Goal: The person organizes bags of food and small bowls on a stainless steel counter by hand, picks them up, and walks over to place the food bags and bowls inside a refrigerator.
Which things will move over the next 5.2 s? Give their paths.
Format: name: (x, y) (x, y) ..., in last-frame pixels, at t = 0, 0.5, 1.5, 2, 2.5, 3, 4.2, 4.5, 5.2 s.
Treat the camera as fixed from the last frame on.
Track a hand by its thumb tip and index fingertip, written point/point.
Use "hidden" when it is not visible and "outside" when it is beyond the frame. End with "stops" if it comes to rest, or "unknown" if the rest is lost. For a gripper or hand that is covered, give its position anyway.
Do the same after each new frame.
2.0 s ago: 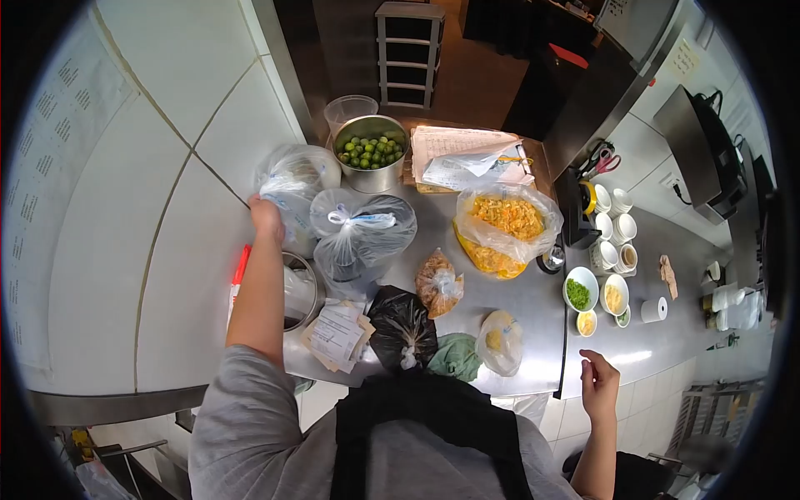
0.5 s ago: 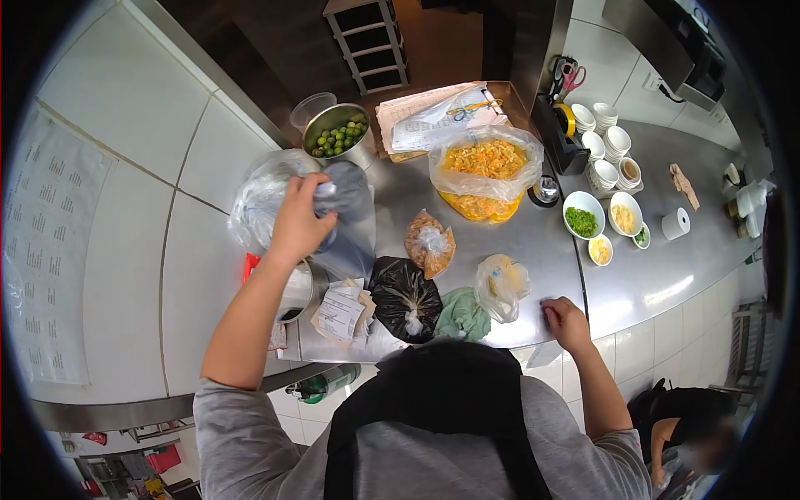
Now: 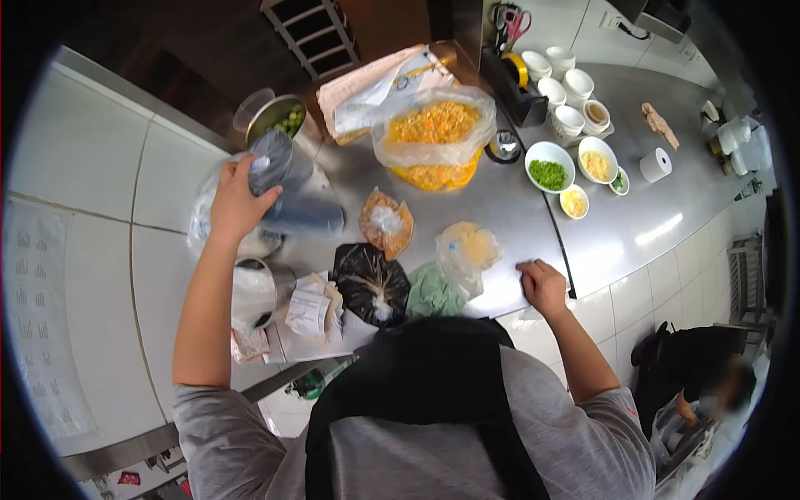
small knotted bag of brown food: (386, 222) (386, 222) (521, 274) (546, 294) (559, 320) (561, 244) (562, 237) (563, 237) (554, 229)
knotted black plastic bag: (371, 284) (371, 284) (365, 278) (359, 255) (540, 329) (522, 260) stops
left hand: (275, 189)/(254, 157) (288, 297)/(280, 281) (369, 296)/(372, 292) (327, 256)/(335, 250) (563, 307)/(568, 300) (511, 286)/(523, 243) (438, 174)/(392, 155) (441, 167)/(415, 144) (363, 124)/(381, 126)
right hand: (528, 274)/(523, 268) (425, 245)/(406, 234) (546, 285)/(543, 269) (564, 301)/(568, 288) (569, 326)/(577, 290) (550, 265)/(551, 256) (544, 258)/(547, 255) (543, 256)/(545, 253) (544, 242)/(546, 242)

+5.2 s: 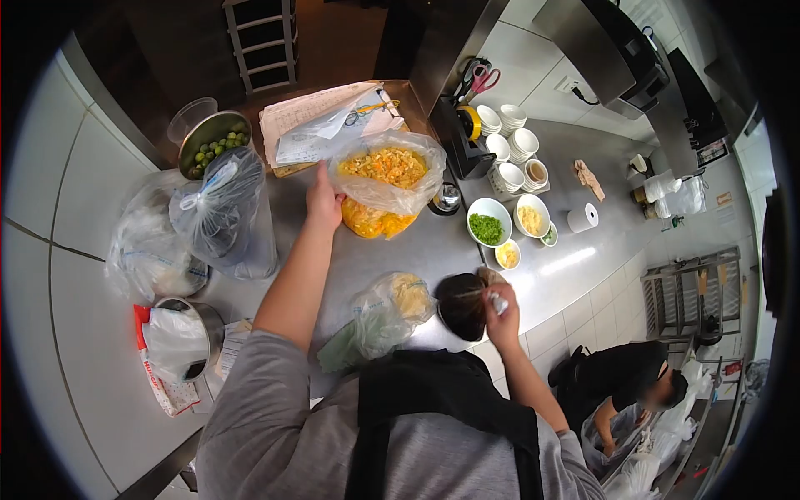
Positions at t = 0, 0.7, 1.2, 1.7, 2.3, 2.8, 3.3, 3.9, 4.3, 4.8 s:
small knotted bag of brown food: (491, 280) (462, 255) stops
left hand: (312, 160)/(328, 164) (316, 153)/(345, 152) (312, 167)/(340, 159) (321, 164)/(353, 156) (313, 157)/(346, 146) (301, 154)/(332, 142) (319, 146)/(344, 144) (295, 156)/(333, 146) (303, 143)/(343, 135) (303, 138)/(332, 142)
right hand: (486, 294)/(488, 295) (447, 156)/(440, 149) (391, 174)/(401, 146) (393, 139)/(385, 155) (380, 141)/(370, 165) (412, 116)/(384, 146) (390, 131)/(369, 146) (412, 107)/(373, 144) (374, 166)/(374, 183) (389, 132)/(368, 164)

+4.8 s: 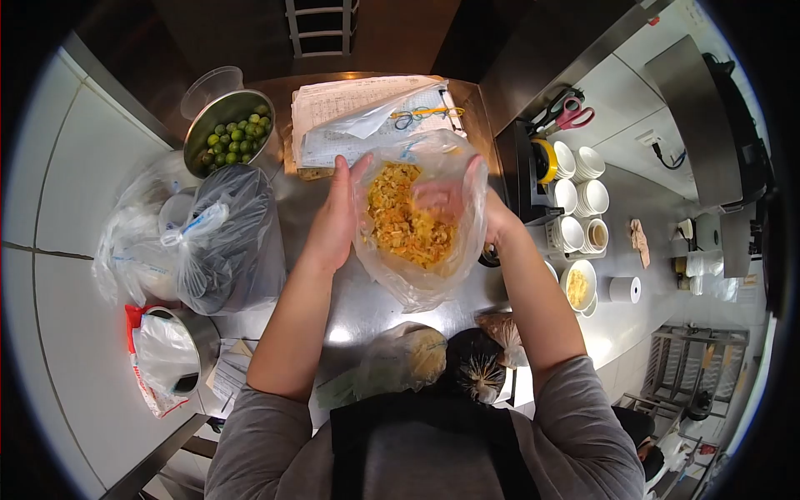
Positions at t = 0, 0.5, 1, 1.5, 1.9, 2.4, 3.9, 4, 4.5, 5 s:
large open bag of orange-yellow food: (418, 220) (404, 224) (399, 232) (411, 234) (408, 225) (407, 224) (402, 224) (402, 223) (401, 222) (412, 225)
clipboard with papers: (376, 122) (376, 122) (376, 122) (376, 122) (376, 122) (380, 120) (379, 116) (382, 113) (380, 99) (380, 104)
left hand: (334, 160)/(374, 160) (341, 178)/(372, 171) (313, 182)/(359, 168) (336, 179)/(379, 169) (341, 180)/(385, 172) (352, 115)/(347, 110) (324, 172)/(334, 147) (329, 164)/(340, 140) (344, 157)/(347, 130) (339, 168)/(340, 145)
right hand: (451, 165)/(415, 196) (391, 208)/(389, 212) (419, 207)/(419, 235) (413, 214)/(407, 230) (387, 210)/(387, 217) (386, 207)/(382, 204) (397, 213)/(398, 219) (395, 215)/(399, 226) (394, 214)/(399, 224) (466, 183)/(445, 189)

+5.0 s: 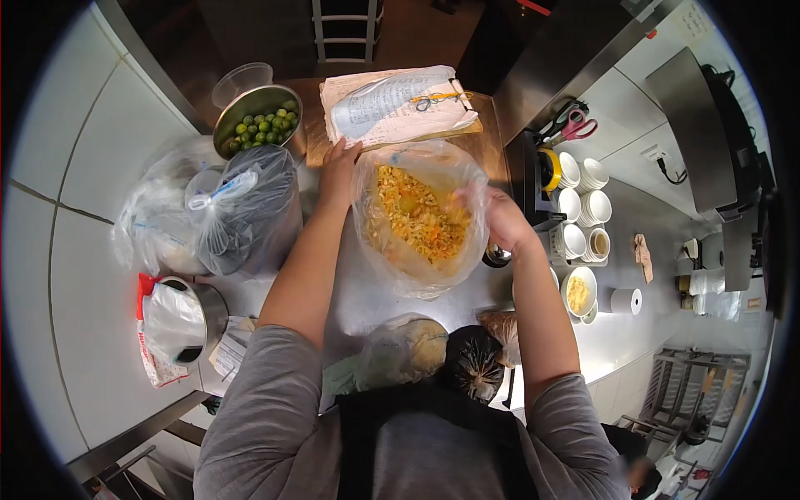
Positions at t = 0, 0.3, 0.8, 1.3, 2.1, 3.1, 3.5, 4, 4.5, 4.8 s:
left hand: (358, 165)/(360, 143) (365, 177)/(367, 156) (395, 187)/(404, 187) (401, 185)/(395, 175) (401, 152)/(396, 137) (417, 149)/(418, 147) (406, 137)/(414, 133) (405, 130)/(401, 128) (406, 147)/(400, 153) (396, 159)/(380, 153)
right hand: (473, 181)/(454, 187) (420, 258)/(420, 212) (419, 210)/(422, 197) (468, 163)/(451, 170) (475, 162)/(468, 151) (491, 150)/(491, 144) (492, 152)/(484, 149) (474, 159)/(476, 153) (480, 175)/(483, 179) (485, 183)/(487, 173)

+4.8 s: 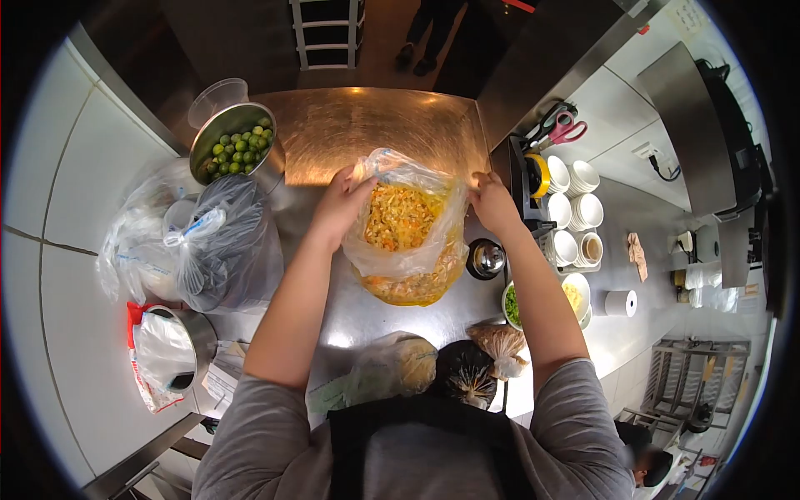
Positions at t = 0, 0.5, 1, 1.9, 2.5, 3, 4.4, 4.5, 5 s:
small clear bag of pale yellow food: (400, 364) (400, 364) (400, 364) (400, 364) (400, 364) (400, 364) (420, 392) (418, 394) (394, 433)
large open bag of orange-yellow food: (406, 229) (404, 223) (392, 196) (391, 191) (395, 194) (400, 202) stops
left hand: (374, 177)/(359, 169) (395, 275)/(354, 249) (376, 210)/(353, 186) (354, 221)/(334, 198) (357, 243)/(353, 212) (375, 281)/(386, 240) (415, 420)/(420, 402) (441, 435)/(441, 415) (405, 428)/(413, 416)
right hand: (470, 194)/(473, 183) (459, 218)/(471, 199) (447, 196)/(449, 198) (470, 204)/(470, 200) (458, 212)/(452, 203) (458, 215)/(454, 213) (433, 423)/(443, 403) (430, 419)/(436, 405) (412, 469)/(410, 457)

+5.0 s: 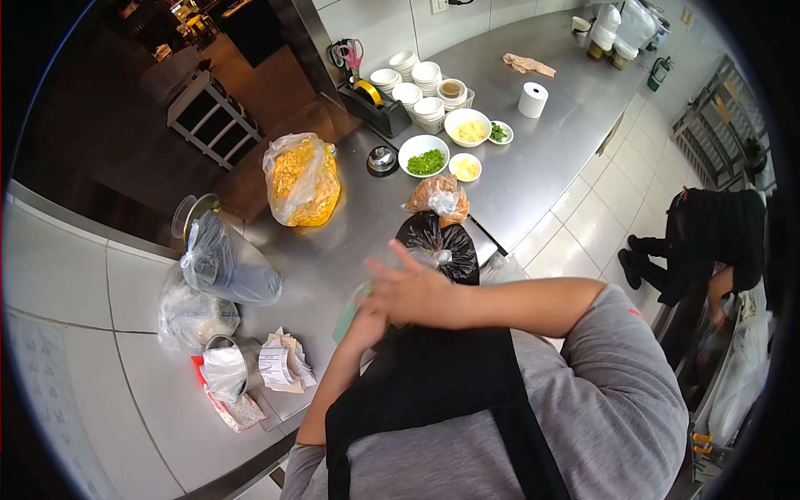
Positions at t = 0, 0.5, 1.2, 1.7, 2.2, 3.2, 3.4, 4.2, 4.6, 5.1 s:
small clear bag of pale yellow food: (390, 312) (395, 234) (441, 255) (447, 283) (443, 288) (336, 252) stops
white bowl of chopped green onions: (424, 157) (424, 157) (424, 157) (424, 157) (424, 157) (424, 157) (424, 157) (369, 186) (368, 196) (364, 202)
white bowl of pale yellow strips: (468, 127) (468, 127) (468, 127) (468, 127) (468, 127) (465, 129) (463, 132) (389, 206) (375, 220) (375, 220)
small white dish of yellow pieces: (465, 167) (465, 167) (465, 167) (465, 167) (465, 167) (465, 167) (465, 167) (465, 167) (462, 170) (422, 162)
left hand: (390, 299)/(395, 290) (383, 223)/(384, 220) (444, 246)/(437, 241) (441, 256)/(439, 250) (436, 273)/(432, 273) (361, 251)/(351, 233) (395, 204)/(391, 190) (345, 193)/(349, 190) (346, 203)/(351, 198) (341, 208)/(346, 205)
right hand: (382, 310)/(370, 297) (391, 265)/(392, 259) (465, 218)/(448, 198) (459, 268)/(457, 257) (442, 268)/(437, 268) (479, 119)/(486, 118) (476, 121)/(482, 121) (391, 177)/(395, 175) (477, 186)/(444, 157) (427, 182)/(411, 143)

